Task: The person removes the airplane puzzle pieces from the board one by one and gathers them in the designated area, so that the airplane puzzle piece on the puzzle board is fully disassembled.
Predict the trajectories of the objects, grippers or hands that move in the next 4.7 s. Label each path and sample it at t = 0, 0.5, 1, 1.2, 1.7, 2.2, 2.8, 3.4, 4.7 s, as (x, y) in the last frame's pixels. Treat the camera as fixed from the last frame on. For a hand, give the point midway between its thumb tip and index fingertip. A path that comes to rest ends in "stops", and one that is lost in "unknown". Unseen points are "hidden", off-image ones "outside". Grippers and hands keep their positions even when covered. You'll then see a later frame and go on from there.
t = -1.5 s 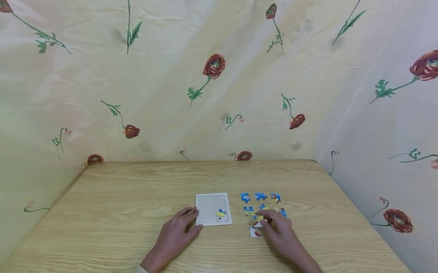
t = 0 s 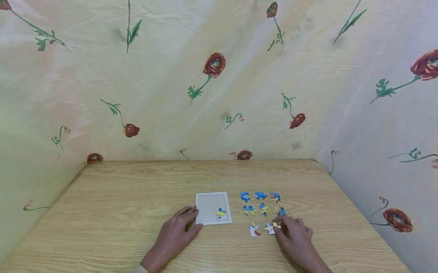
right hand: (280, 225) (280, 228) (278, 229) (277, 228) (277, 223) (265, 219) (245, 215) (229, 213) (227, 211)

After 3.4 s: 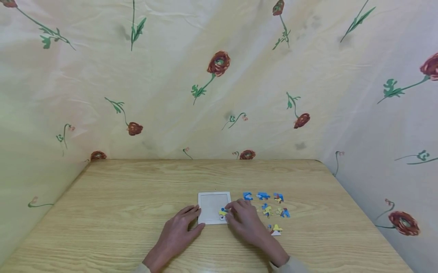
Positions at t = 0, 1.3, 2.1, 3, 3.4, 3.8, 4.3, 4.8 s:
blue, yellow and white corner puzzle piece: (224, 214) (223, 214) (237, 215) (266, 220) (276, 222) (287, 226) (290, 229) (290, 230)
right hand: (232, 213) (230, 211) (244, 212) (273, 217) (285, 218) (296, 222) (298, 225) (297, 226)

